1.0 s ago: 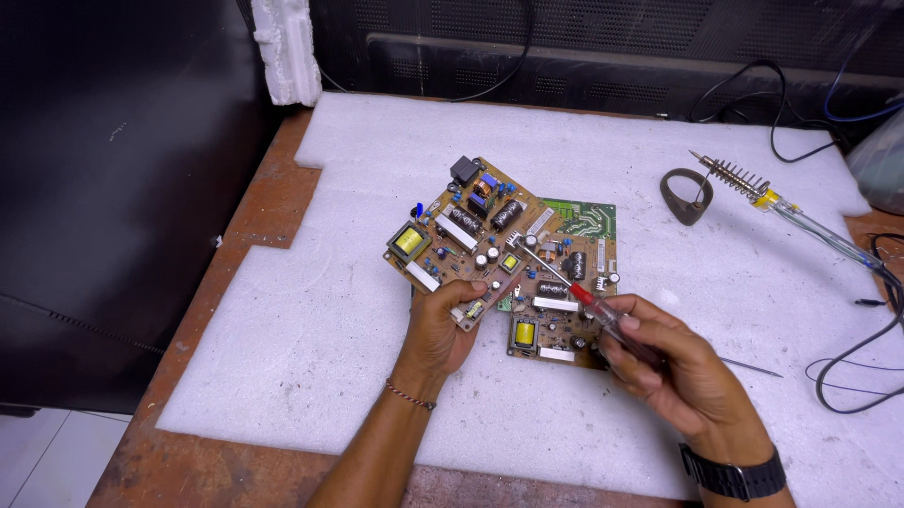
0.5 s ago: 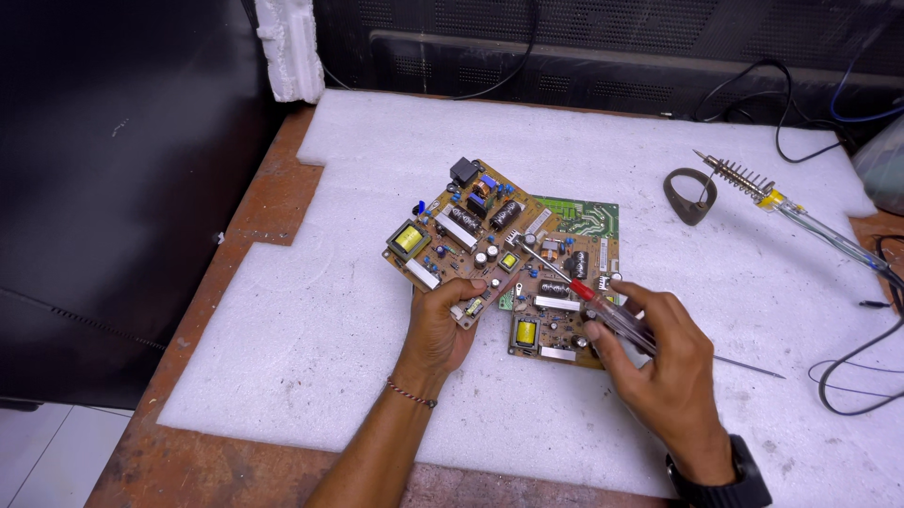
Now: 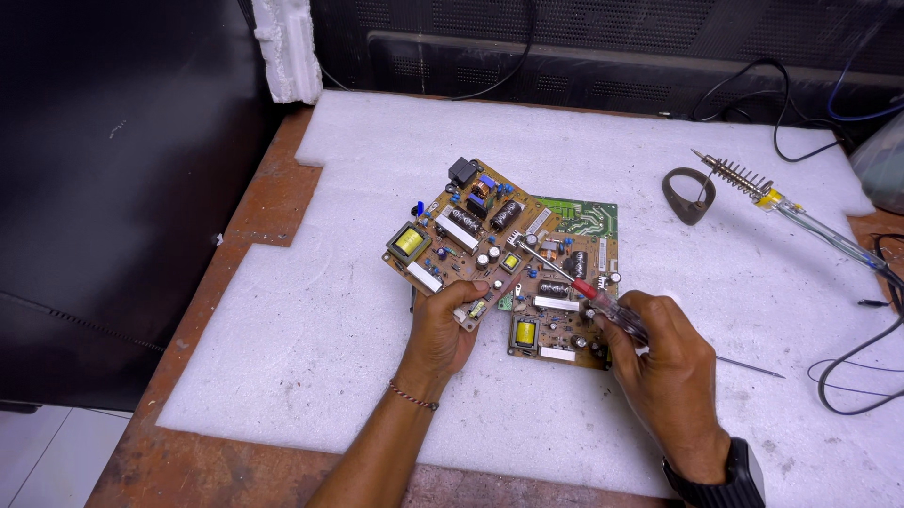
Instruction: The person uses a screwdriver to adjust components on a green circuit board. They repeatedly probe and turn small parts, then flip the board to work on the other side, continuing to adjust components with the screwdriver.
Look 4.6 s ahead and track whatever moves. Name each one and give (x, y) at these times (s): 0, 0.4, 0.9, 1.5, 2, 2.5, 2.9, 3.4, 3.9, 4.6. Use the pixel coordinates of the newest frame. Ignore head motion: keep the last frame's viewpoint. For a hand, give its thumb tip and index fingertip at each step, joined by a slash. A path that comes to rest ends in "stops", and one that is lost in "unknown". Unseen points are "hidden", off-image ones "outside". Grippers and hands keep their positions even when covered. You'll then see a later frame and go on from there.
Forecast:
screwdriver with clear and red handle: (583, 289) (588, 290) (589, 289) (580, 293) (576, 287) (584, 283) (587, 281) (581, 281) (585, 286) (608, 295)
right hand: (607, 320)/(623, 307) (624, 320)/(631, 302) (624, 323)/(630, 297) (605, 346)/(606, 308) (602, 344)/(619, 307) (630, 319)/(626, 308) (629, 319)/(630, 308) (628, 316)/(620, 325) (608, 324)/(616, 304) (625, 329)/(628, 304)

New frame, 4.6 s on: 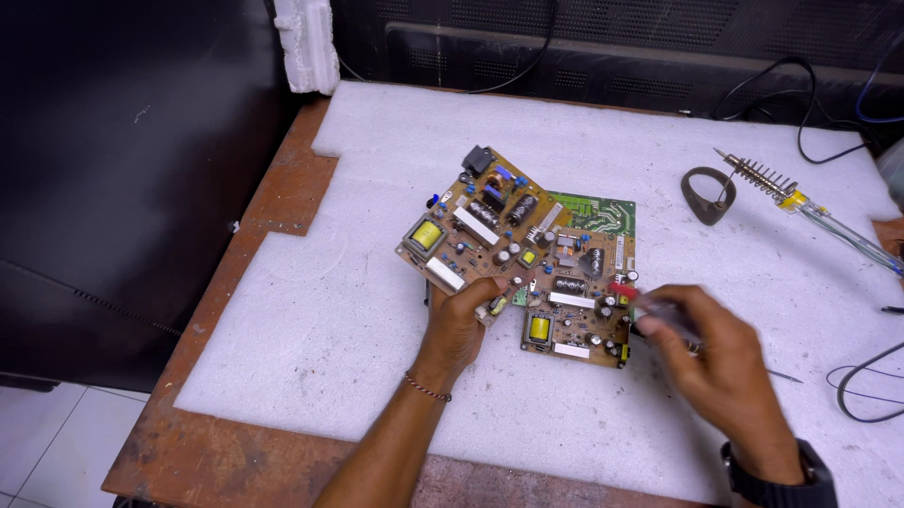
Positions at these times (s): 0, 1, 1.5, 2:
brown circuit board with yellow transformer: (479, 233) (568, 291) (573, 290) (613, 307)
screwdriver with clear and red handle: (626, 292) (694, 280) (687, 326) (654, 323)
left hand: (506, 282)/(484, 242) (529, 290)/(530, 263) (539, 292)/(543, 280) (588, 336)/(588, 294)
right hand: (643, 327)/(646, 302) (638, 313)/(644, 294) (656, 316)/(672, 309) (644, 301)/(660, 290)

